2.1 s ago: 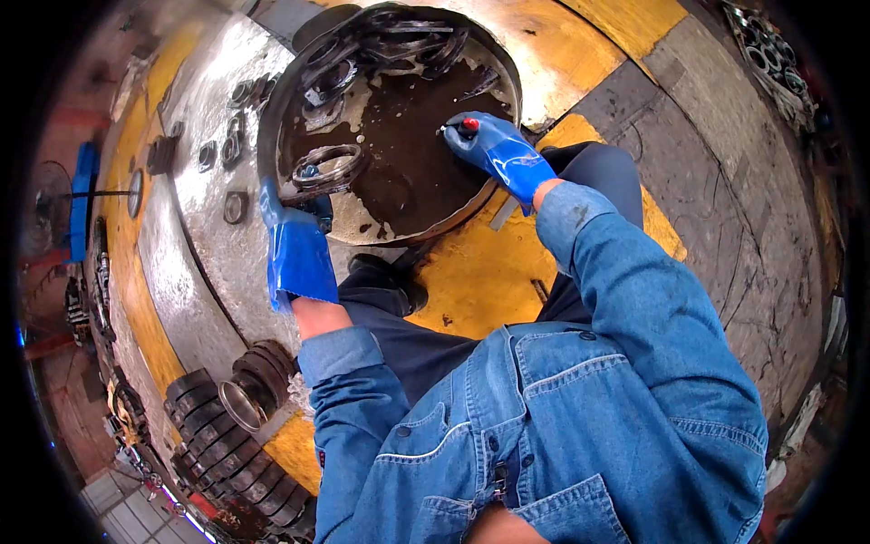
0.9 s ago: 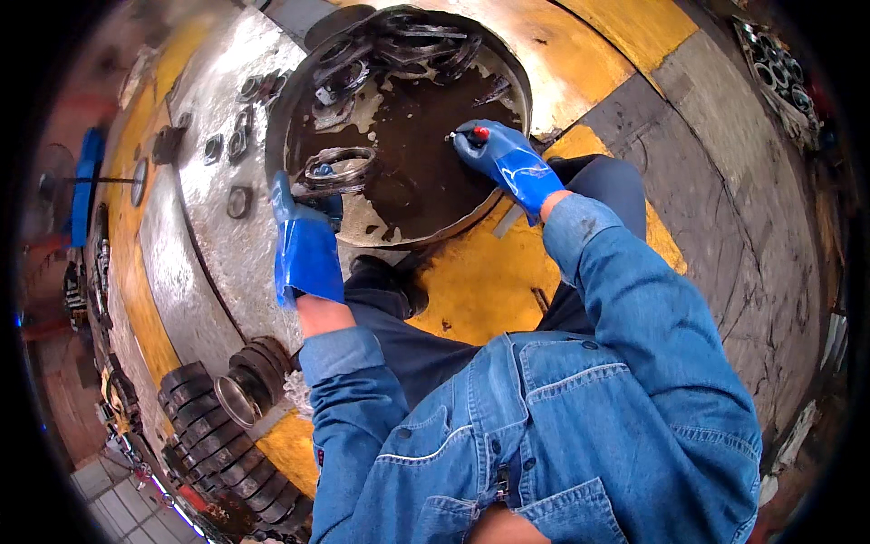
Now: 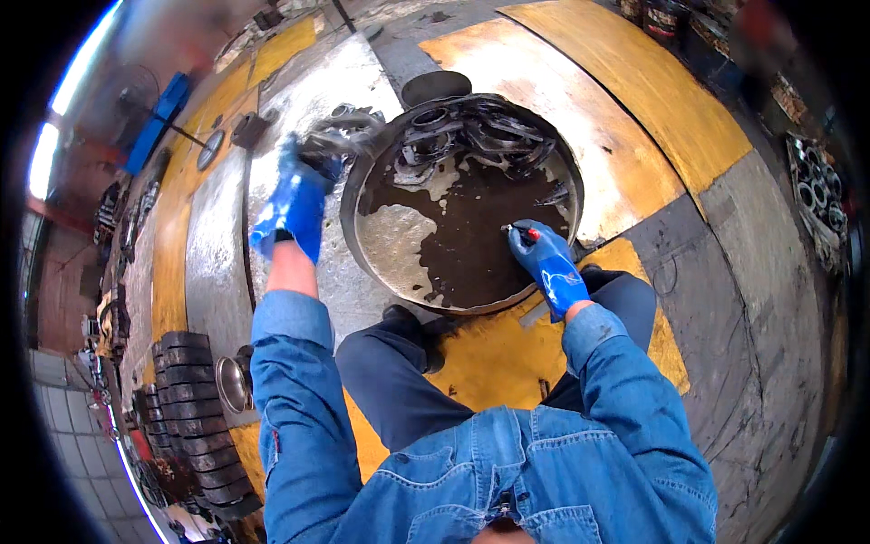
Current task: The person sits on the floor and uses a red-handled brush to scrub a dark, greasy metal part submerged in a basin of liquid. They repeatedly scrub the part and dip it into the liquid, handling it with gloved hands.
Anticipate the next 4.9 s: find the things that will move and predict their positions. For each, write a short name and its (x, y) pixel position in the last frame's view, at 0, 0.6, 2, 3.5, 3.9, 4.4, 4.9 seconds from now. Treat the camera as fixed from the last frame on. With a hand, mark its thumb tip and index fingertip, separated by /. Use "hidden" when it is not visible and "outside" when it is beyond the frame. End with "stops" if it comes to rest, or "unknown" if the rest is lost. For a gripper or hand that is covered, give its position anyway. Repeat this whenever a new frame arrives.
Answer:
brush with red-tipped black handle: (523, 234) (515, 237) (500, 214) (489, 222) (473, 222) (477, 209) (480, 224)
shiny metal ring housing: (340, 136) (308, 153) stops
dark greasy square-flanged metal housing: (426, 150) (426, 150) (445, 249) (440, 256) (443, 260) (446, 256) (448, 252)
left hand: (301, 138)/(326, 137) (404, 173)/(383, 163) (436, 235)/(434, 252) (405, 233)/(408, 245) (410, 226)/(420, 251) stops
right hand: (515, 232)/(520, 226) (505, 233)/(507, 227) (484, 216)/(488, 219) (472, 225)/(468, 235) (460, 220)/(455, 225) (469, 207)/(470, 216) (469, 218)/(473, 229)

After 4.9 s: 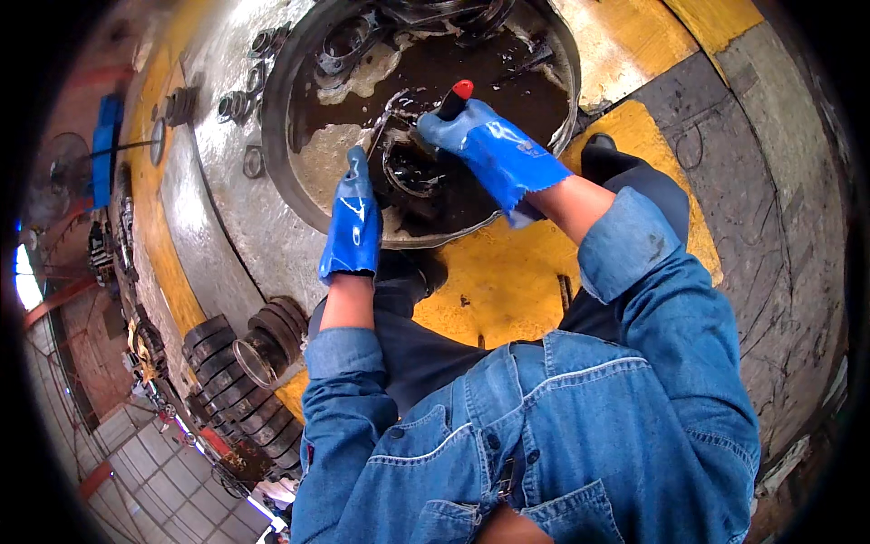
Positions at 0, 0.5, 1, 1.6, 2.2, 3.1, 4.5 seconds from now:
brush with red-tipped black handle: (443, 117) (424, 115) (459, 103) (423, 105) (437, 101) (438, 148) (428, 162)
left hand: (354, 148)/(381, 161) (368, 165)/(367, 154) (362, 158)/(372, 153) (351, 149)/(370, 164) (361, 155)/(372, 155) (378, 140)/(375, 155) (388, 139)/(380, 154)
right hand: (424, 115)/(436, 125) (411, 119)/(412, 127) (433, 112)/(440, 116) (411, 107)/(401, 113) (414, 104)/(417, 107) (423, 162)/(426, 160) (433, 166)/(421, 155)

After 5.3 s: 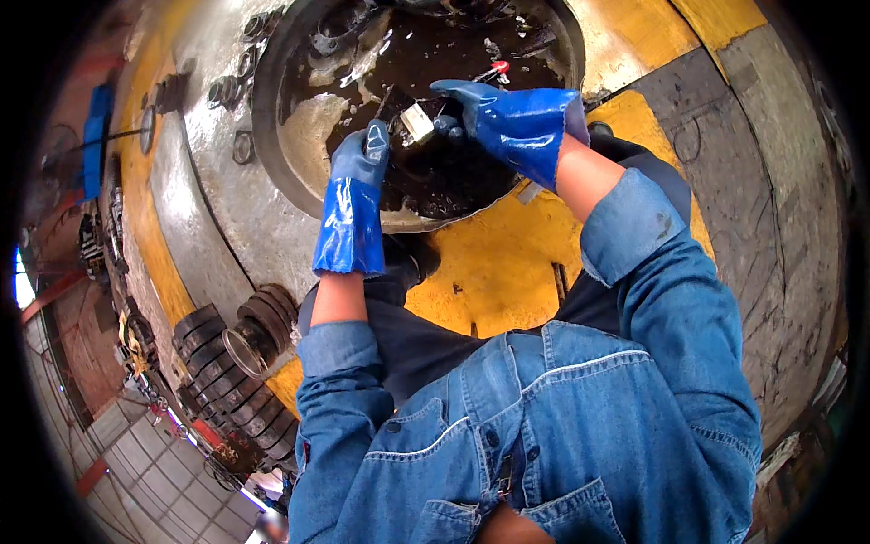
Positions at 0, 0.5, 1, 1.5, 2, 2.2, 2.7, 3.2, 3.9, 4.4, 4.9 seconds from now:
brush with red-tipped black handle: (446, 106) (442, 97) (470, 130) (434, 154) (440, 149) (430, 170) (449, 130) (443, 101) (444, 121) (463, 115) (427, 122)
dark greasy square-flanged metal housing: (412, 141) (407, 144) (410, 141) (399, 149) (399, 176) (403, 165) (416, 173) (397, 145) (391, 147) (402, 168) (417, 171)
left hand: (383, 125)/(371, 134) (359, 124)/(379, 144) (356, 119)/(388, 127) (365, 120)/(364, 133) (376, 108)/(375, 120) (390, 112)/(385, 123) (401, 181)/(394, 176) (361, 133)/(377, 143) (369, 125)/(371, 140) (381, 125)/(381, 158) (395, 129)/(383, 157)
right hand: (428, 100)/(415, 104) (416, 106)/(432, 114) (446, 138)/(464, 145) (426, 157)/(424, 147) (426, 162)/(427, 159) (432, 179)/(435, 169) (437, 135)/(450, 136) (413, 116)/(404, 128) (429, 136)/(431, 143) (446, 117)/(451, 109) (403, 144)/(414, 147)

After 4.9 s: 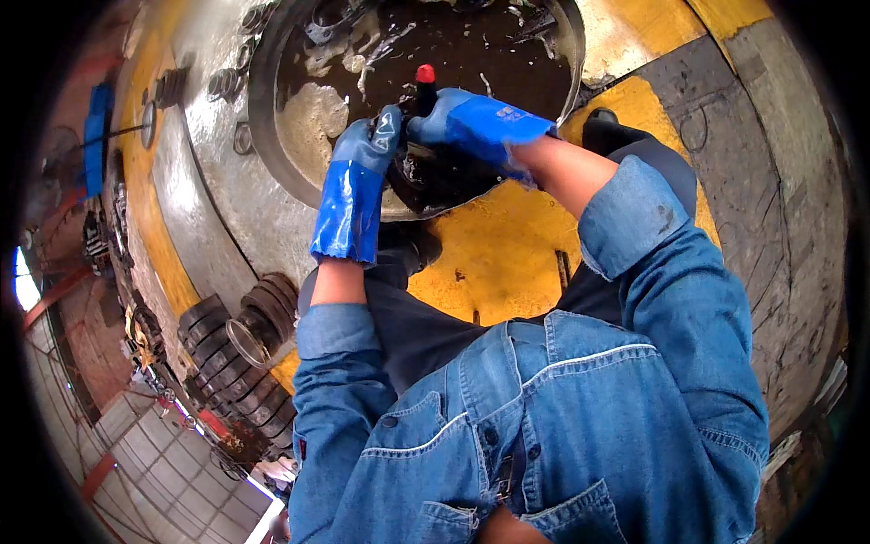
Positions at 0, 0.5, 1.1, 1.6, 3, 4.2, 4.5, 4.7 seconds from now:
brush with red-tipped black handle: (426, 106) (433, 123) (425, 136) (426, 121) (448, 107) (419, 93) (432, 142) (442, 141)
dark greasy square-flanged metal housing: (416, 155) (408, 152) (389, 157) (403, 160) (404, 142) (388, 142) (384, 148) (393, 143)
left hand: (393, 113)/(382, 141) (375, 117)/(371, 144) (342, 126)/(362, 144) (363, 120)/(368, 141) (395, 105)/(412, 97) (338, 118)/(363, 133) (337, 124)/(364, 128) (349, 118)/(370, 127)
right hand: (401, 128)/(413, 131) (413, 134)/(410, 143) (396, 148)/(407, 161) (411, 133)/(408, 143) (436, 121)/(427, 130) (409, 98)/(401, 110) (413, 165)/(419, 167) (431, 153)/(446, 152)

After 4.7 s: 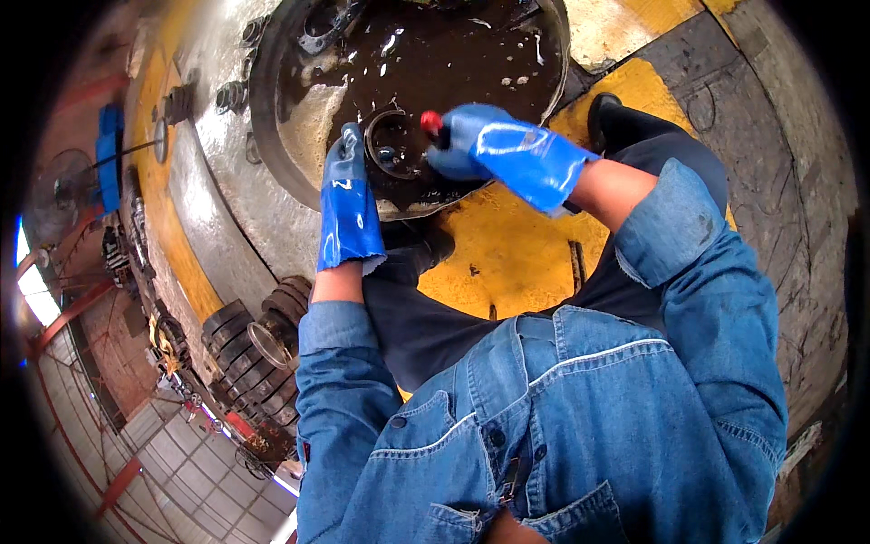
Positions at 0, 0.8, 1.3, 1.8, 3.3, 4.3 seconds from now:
brush with red-tipped black handle: (438, 139) (414, 125) (429, 108) (408, 103) (450, 85) (448, 64)
dark greasy square-flanged metal housing: (394, 144) (391, 156) (407, 152) (371, 139) (423, 137) (424, 143)
left hand: (348, 124)/(371, 130) (354, 114)/(363, 130) (374, 113)/(370, 116) (320, 120)/(344, 120) (385, 141)/(402, 99) (360, 129)/(397, 126)
right hand: (427, 152)/(444, 149) (388, 134)/(382, 120) (421, 116)/(413, 129) (388, 109)/(388, 123) (446, 105)/(456, 100) (417, 75)/(437, 84)

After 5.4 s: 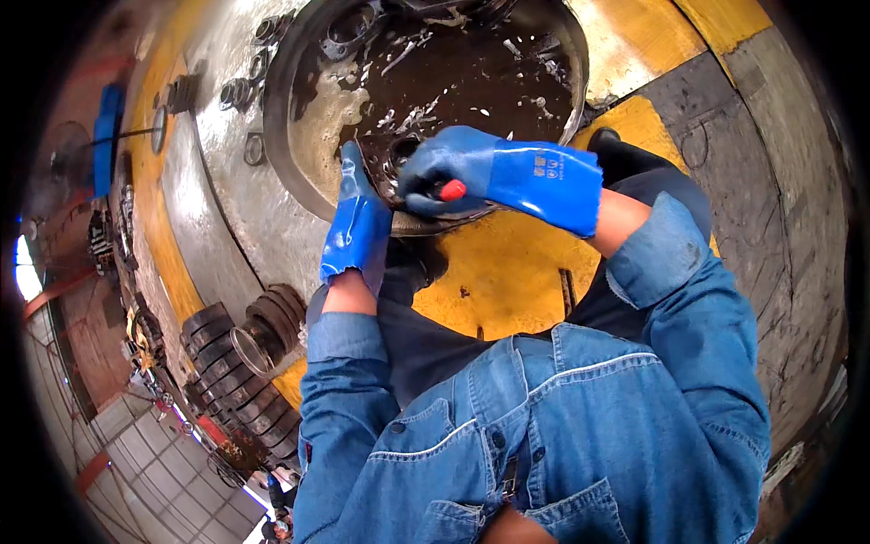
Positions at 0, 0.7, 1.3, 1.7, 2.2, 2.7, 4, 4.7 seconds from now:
brush with red-tipped black handle: (435, 185) (434, 106) (463, 99) (433, 117) (441, 72) (428, 83) (478, 85) (459, 66)
dark greasy square-flanged metal housing: (400, 166) (412, 166) (413, 162) (381, 173) (384, 156) (394, 146) (367, 144) (381, 147)
left hand: (352, 130)/(388, 121) (351, 127)/(380, 115) (351, 133)/(370, 122) (360, 138)/(372, 114) (325, 134)/(353, 130) (336, 133)/(373, 126) (300, 142)/(336, 128) (315, 139)/(350, 125)
right hand: (421, 200)/(412, 196) (406, 126)/(404, 127) (437, 107)/(444, 115) (434, 126)/(442, 124) (412, 83)/(415, 92) (410, 94)/(412, 113) (447, 97)/(459, 106) (432, 74)/(435, 80)

